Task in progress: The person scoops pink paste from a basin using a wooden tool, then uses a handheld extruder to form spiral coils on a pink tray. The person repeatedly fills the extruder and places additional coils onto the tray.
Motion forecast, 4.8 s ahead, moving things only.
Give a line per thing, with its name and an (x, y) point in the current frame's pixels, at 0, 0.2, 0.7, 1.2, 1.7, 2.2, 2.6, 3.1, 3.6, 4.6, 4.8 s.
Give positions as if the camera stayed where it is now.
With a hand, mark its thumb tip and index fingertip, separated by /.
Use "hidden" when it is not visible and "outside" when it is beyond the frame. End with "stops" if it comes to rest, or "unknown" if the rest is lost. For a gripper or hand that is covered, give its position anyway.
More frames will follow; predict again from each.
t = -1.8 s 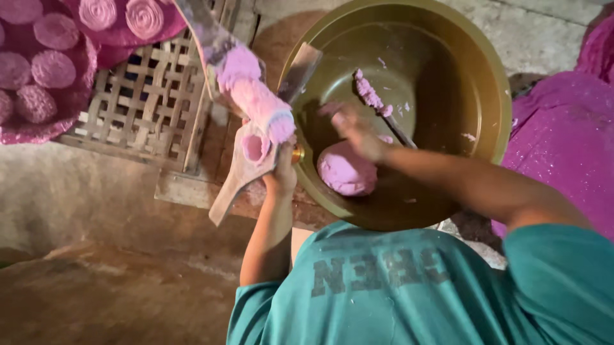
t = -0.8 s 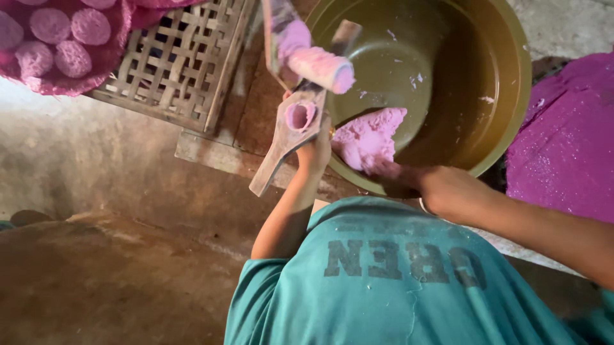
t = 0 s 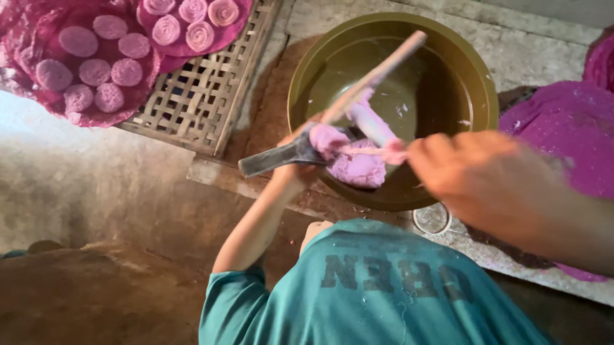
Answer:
wooden hand extruder with orange barrel: (324, 134) (337, 133) (332, 131) (322, 108) (316, 84) (357, 120) (546, 245) (601, 265) (600, 248) outside outside
flat wooden spatula: (389, 152) (382, 145) (373, 139) (346, 102) (350, 115) (343, 169) stops
round pink mesh sheet: (571, 153) (571, 153) (571, 153) (571, 153) (571, 153) (571, 153) (571, 153) (571, 153) (571, 153) outside hidden
left hand: (336, 152)/(333, 128) (348, 148)/(348, 135) (348, 142)/(343, 123) (330, 122)/(323, 98) (323, 100)/(308, 64) (355, 172)/(361, 166) (496, 258)/(494, 230) (599, 298)/(613, 272) (593, 202)/(598, 158) outside unknown
right hand: (442, 160)/(435, 146) (372, 160)/(374, 149) (408, 148)/(408, 137) (378, 140)/(378, 131) (370, 141)/(366, 126) (410, 145)/(394, 114) outside outside outside outside outside

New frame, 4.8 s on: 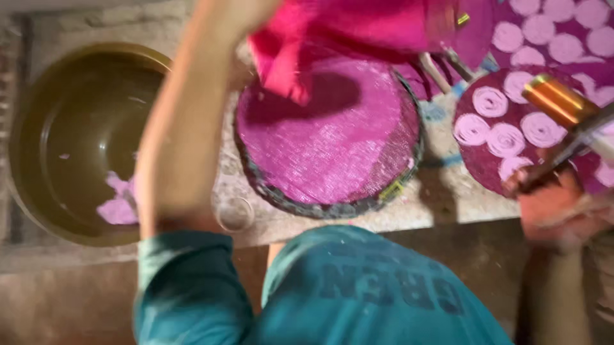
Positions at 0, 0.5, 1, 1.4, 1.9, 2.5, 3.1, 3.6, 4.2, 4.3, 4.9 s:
wooden hand extruder with orange barrel: (580, 129) (570, 116) (546, 126) (471, 106) (344, 142) (317, 132) (303, 134) (312, 121) (330, 114) (314, 112) (359, 128)
round pink mesh sheet: hidden hidden hidden (338, 110) (320, 108) stops
right hand: outside/(545, 162) (604, 204)/(537, 154) (571, 202)/(514, 153) (483, 150)/(445, 133) (396, 141)/(385, 177) (361, 138)/(368, 158) (358, 140)/(366, 158) (362, 125)/(380, 149) (380, 118)/(395, 144) (364, 116)/(384, 141) (408, 133)/(417, 166)

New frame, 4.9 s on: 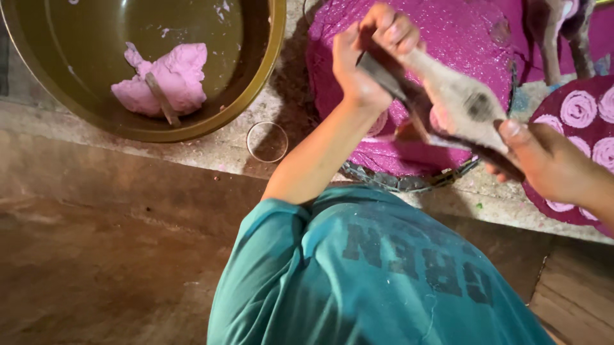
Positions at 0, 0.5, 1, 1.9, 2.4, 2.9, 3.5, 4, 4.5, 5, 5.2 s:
wooden hand extruder with orange barrel: (451, 105) (451, 104) (480, 110) (515, 135) (513, 134) (495, 118) (388, 108) (371, 108) (372, 110) (367, 94) (382, 119)
left hand: (352, 25)/(380, 36) (378, 119)/(396, 95) (374, 98)/(379, 89) (349, 103)/(373, 101) (344, 93)/(367, 90) (317, 88)/(296, 65) (282, 37)/(314, 56) (258, 36)/(294, 55) (249, 36)/(289, 55) (245, 17)/(288, 37) (265, 46)/(299, 65)
right hand: (498, 124)/(486, 162) (509, 129)/(472, 155) (529, 148)/(472, 141) (565, 184)/(488, 154) (553, 183)/(483, 156) (537, 168)/(471, 148) (435, 122)/(435, 155) (418, 121)/(418, 139) (419, 122)/(418, 137) (409, 108)/(408, 122) (428, 127)/(430, 153)

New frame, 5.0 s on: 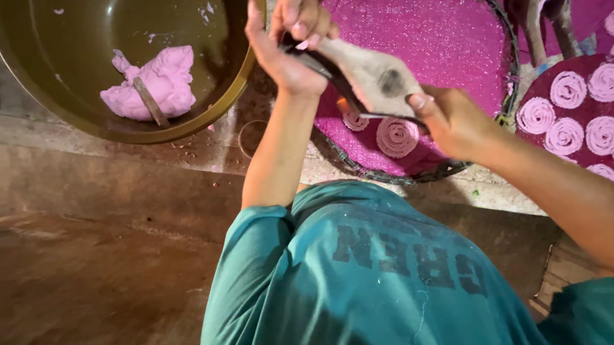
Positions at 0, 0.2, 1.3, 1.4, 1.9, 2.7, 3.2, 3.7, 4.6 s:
wooden hand extruder with orange barrel: (369, 81) (385, 106) (417, 76) (412, 78) (403, 60) (516, 76) (538, 100) (552, 105) (534, 110)
left hand: (246, 4)/(289, 24) (266, 33)/(301, 53) (310, 0)/(339, 21) outside/(336, 8) (337, 101)/(349, 81) (309, 116)/(317, 111) (389, 138)/(384, 132) (395, 98)/(392, 93) (369, 93)/(373, 85)
right hand: (413, 95)/(411, 111) (432, 114)/(434, 142) (462, 93)/(463, 124) (461, 89)/(460, 120) (467, 77)/(451, 122) (596, 108)/(505, 118) (599, 144)/(507, 151) (596, 152)/(510, 156) (576, 158)/(495, 155)

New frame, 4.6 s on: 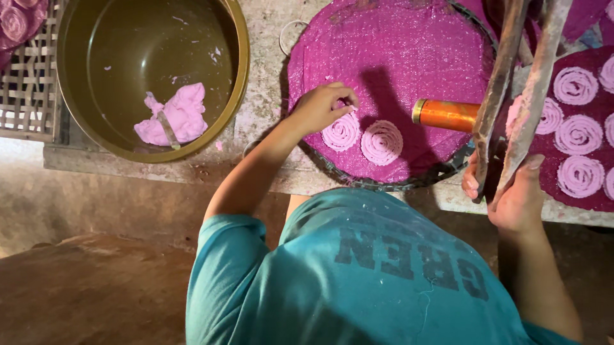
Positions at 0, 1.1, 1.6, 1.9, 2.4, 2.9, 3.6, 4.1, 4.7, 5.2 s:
wooden hand extruder with orange barrel: (504, 115) (497, 116) (491, 118) (426, 89) (247, 271) (96, 171) (109, 128) (104, 119) (108, 111) (95, 105)
flat wooden spatula: (164, 123) (164, 123) (164, 123) (164, 123) (164, 123) (186, 114) (211, 104) (218, 138) (150, 95) (115, 106)
lump of pink paste: (175, 117) (175, 117) (175, 117) (175, 117) (175, 117) (175, 117) (175, 117) (181, 133) (177, 124) (177, 124)
left hand: (351, 111)/(354, 104) (326, 109)/(342, 108) (319, 108)/(333, 102) (359, 125)/(370, 84) (249, 264)/(237, 258) (169, 211)/(176, 204) (127, 125)/(103, 114) (120, 115)/(93, 101) (135, 133)/(102, 97) (110, 117)/(82, 85)
right hand: (548, 160)/(475, 162) (539, 163)/(469, 165) (531, 163)/(465, 167) (457, 148)/(447, 123) (305, 264)/(321, 225) (158, 134)/(153, 110) (217, 112)/(222, 107) (224, 143)/(229, 140) (144, 102)/(143, 97) (98, 118)/(93, 109)

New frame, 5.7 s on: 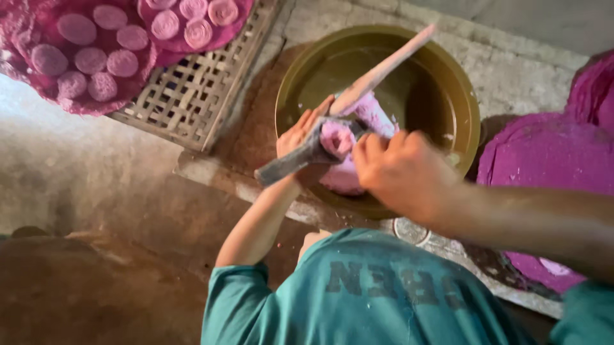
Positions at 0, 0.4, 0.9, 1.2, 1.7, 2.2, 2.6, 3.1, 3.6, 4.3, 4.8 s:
wooden hand extruder with orange barrel: (331, 129) (313, 128) (287, 107) (301, 88) (280, 83) (486, 193) (589, 304) (610, 282) outside outside (595, 245)
flat wooden spatula: (363, 142) (379, 141) (376, 115) (350, 141) (352, 154) (342, 161) stops
round pink mesh sheet: (556, 192) (556, 192) (556, 192) (556, 192) (556, 192) (556, 192) (556, 192) (556, 192) (517, 200) outside outside
round dark-rimmed tray: (556, 203) (556, 203) (556, 203) (556, 203) (556, 203) (556, 203) (556, 203) (556, 203) (519, 203) outside outside
left hand: (341, 147)/(328, 101) (330, 142)/(318, 103) (276, 93)/(288, 88) (311, 104)/(298, 85) (284, 105)/(284, 70) (443, 225)/(452, 196) (541, 300)/(550, 271) (536, 264)/(560, 242) (474, 179)/(466, 163) (613, 184)/outside (549, 166)/(566, 164)
right hand: (384, 160)/(386, 151) (444, 159)/(435, 144) (419, 148)/(409, 128) (379, 166)/(372, 145) (384, 175)/(377, 162) (517, 184)/(532, 137) outside outside outside outside/(611, 298) outside/(584, 303)

